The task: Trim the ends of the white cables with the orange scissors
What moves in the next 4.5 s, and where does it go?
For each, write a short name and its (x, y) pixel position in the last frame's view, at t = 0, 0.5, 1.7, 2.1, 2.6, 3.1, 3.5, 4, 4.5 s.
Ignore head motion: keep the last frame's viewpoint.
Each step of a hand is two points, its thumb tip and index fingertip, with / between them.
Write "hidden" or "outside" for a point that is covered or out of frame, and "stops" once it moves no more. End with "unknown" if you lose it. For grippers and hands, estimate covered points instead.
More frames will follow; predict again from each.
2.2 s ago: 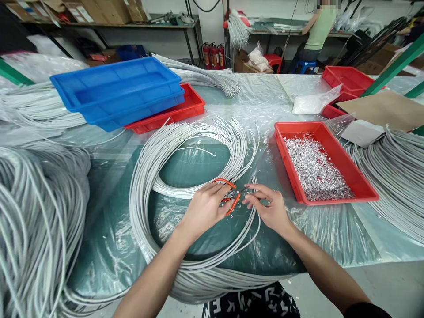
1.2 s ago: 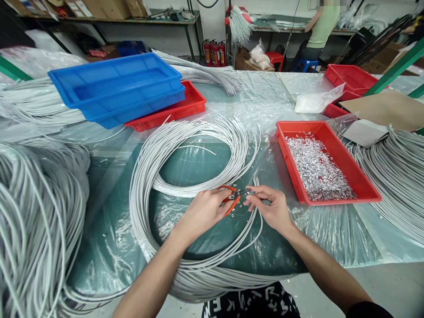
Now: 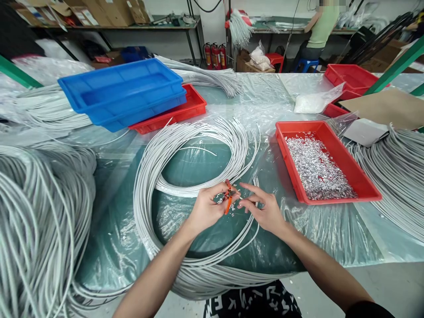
orange-handled scissors: (229, 196) (218, 183) (221, 181) (219, 180) (239, 169) (231, 185) (236, 196) stops
white cable: hidden hidden hidden (256, 206) (257, 198) (258, 218) stops
left hand: (236, 198)/(235, 198) (226, 184)/(225, 184) (225, 185)/(227, 184) (221, 181)/(223, 183) (240, 176)/(239, 173) (237, 183)/(232, 188) (242, 194)/(235, 198) (241, 192)/(235, 197) (242, 196)/(233, 203)
right hand: (240, 201)/(238, 184) (243, 194)/(242, 197) (263, 212)/(265, 215) (256, 187)/(262, 193) (250, 190)/(252, 182) (255, 183)/(252, 190) (257, 182)/(251, 192) stops

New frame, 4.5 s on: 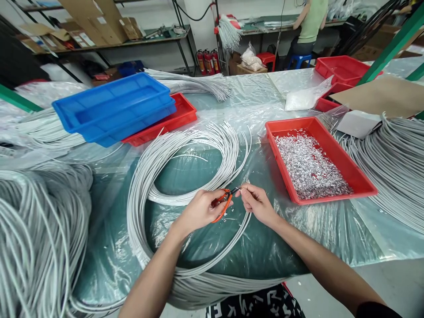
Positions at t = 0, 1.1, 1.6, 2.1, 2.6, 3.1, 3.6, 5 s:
orange-handled scissors: (225, 201) (224, 203) (226, 206) (221, 206) (216, 204) (218, 206) (219, 206) (221, 209)
white cable: (246, 225) (248, 225) (248, 229) (249, 232) (247, 238) (248, 241) stops
left hand: (229, 201)/(221, 209) (229, 203)/(226, 211) (235, 206)/(224, 216) (234, 206)/(231, 202) (229, 199)/(229, 199) (231, 203)/(230, 205) (233, 205)/(230, 204) (233, 206)/(235, 202)
right hand: (242, 188)/(239, 198) (240, 194)/(242, 200) (244, 192)/(244, 200) (248, 191)/(246, 197) (238, 201)/(235, 206) (237, 204)/(232, 207) (237, 202)/(235, 208) (236, 202)/(236, 211)

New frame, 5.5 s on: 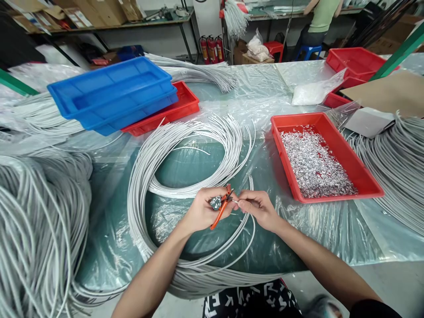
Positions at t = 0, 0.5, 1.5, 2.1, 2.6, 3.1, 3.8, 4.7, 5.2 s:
orange-handled scissors: (222, 206) (221, 203) (219, 193) (211, 184) (217, 185) (217, 186) (217, 185) (229, 197) (231, 203)
white cable: (252, 238) (249, 236) (251, 235) (252, 246) outside (263, 277) hidden hidden hidden
white cable: hidden hidden hidden hidden hidden hidden (251, 211) (252, 224) (253, 224)
left hand: (236, 207)/(236, 206) (238, 204)/(233, 200) (231, 191)/(224, 198) (220, 180)/(213, 188) (224, 184)/(219, 186) (224, 185)/(220, 188) (220, 184)/(213, 190) (233, 199)/(226, 202) (239, 206)/(227, 209)
right hand: (237, 202)/(237, 212) (238, 197)/(239, 206) (243, 192)/(243, 200) (251, 201)/(252, 208) (316, 309)/outside (284, 288)/(281, 300) (253, 189)/(257, 191) (250, 187)/(251, 199) (248, 191)/(253, 204)

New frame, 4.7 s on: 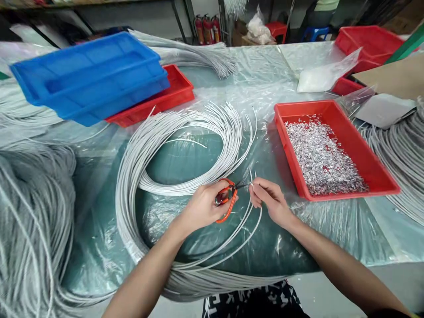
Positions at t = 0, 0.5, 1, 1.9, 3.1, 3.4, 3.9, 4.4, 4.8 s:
orange-handled scissors: (229, 196) (231, 203) (232, 202) (228, 203) (230, 204) (230, 204) (227, 203) stops
white cable: (256, 228) (256, 228) (257, 228) (257, 232) (258, 234) (258, 236) (260, 241) stops
left hand: (233, 198)/(225, 201) (240, 205)/(227, 209) (238, 203)/(228, 208) (230, 202)/(223, 211) (239, 205)/(227, 210) (239, 206)/(227, 210) (236, 206)/(223, 212) stops
right hand: (253, 185)/(253, 198) (251, 189)/(255, 204) (250, 191)/(254, 205) (251, 191)/(251, 205) (249, 195)/(251, 210) (248, 197)/(252, 211) (247, 200)/(252, 214) (250, 194)/(249, 207) (251, 192)/(247, 204)

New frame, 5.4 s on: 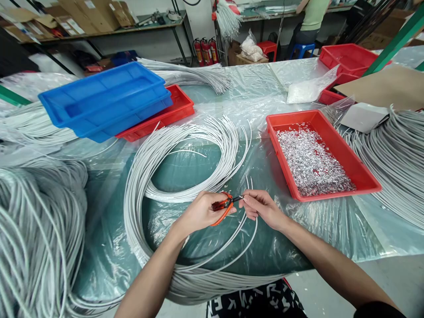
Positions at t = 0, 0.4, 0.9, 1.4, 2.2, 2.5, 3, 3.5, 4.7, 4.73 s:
orange-handled scissors: (225, 206) (225, 208) (226, 209) (226, 209) (222, 208) (218, 211) (221, 207) (216, 196) (213, 185) (214, 184)
white cable: (253, 236) (253, 234) (255, 239) (257, 237) (254, 242) (251, 242) (251, 242) (250, 245) outside outside
left hand: (235, 211)/(222, 214) (235, 211)/(223, 216) (237, 214)/(221, 219) (237, 214)/(218, 217) (237, 209)/(232, 210) (236, 216)/(234, 216) (238, 207)/(234, 208) (230, 194)/(225, 197) (220, 186)/(217, 185) (220, 186)/(217, 185)
right hand: (244, 196)/(242, 208) (243, 197)/(240, 207) (245, 202)/(246, 210) (246, 199)/(248, 212) (236, 205)/(235, 215) (236, 212)/(235, 221) (235, 207)/(240, 213) (237, 202)/(237, 209) (322, 299)/(312, 302) (317, 297)/(305, 295)

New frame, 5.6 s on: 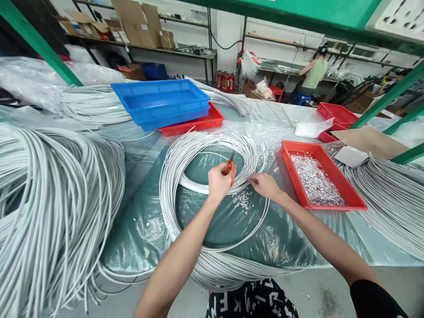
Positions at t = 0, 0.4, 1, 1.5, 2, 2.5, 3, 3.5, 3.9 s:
orange-handled scissors: (230, 168) (232, 168) (237, 173) (236, 171) stops
right hand: (251, 180)/(247, 182) (251, 177)/(248, 180) (250, 178)/(249, 180) (248, 181)/(246, 178) (247, 190)/(250, 193) (245, 197)/(244, 196) (246, 187)/(241, 186) (244, 187)/(243, 189) (245, 189)/(244, 191)

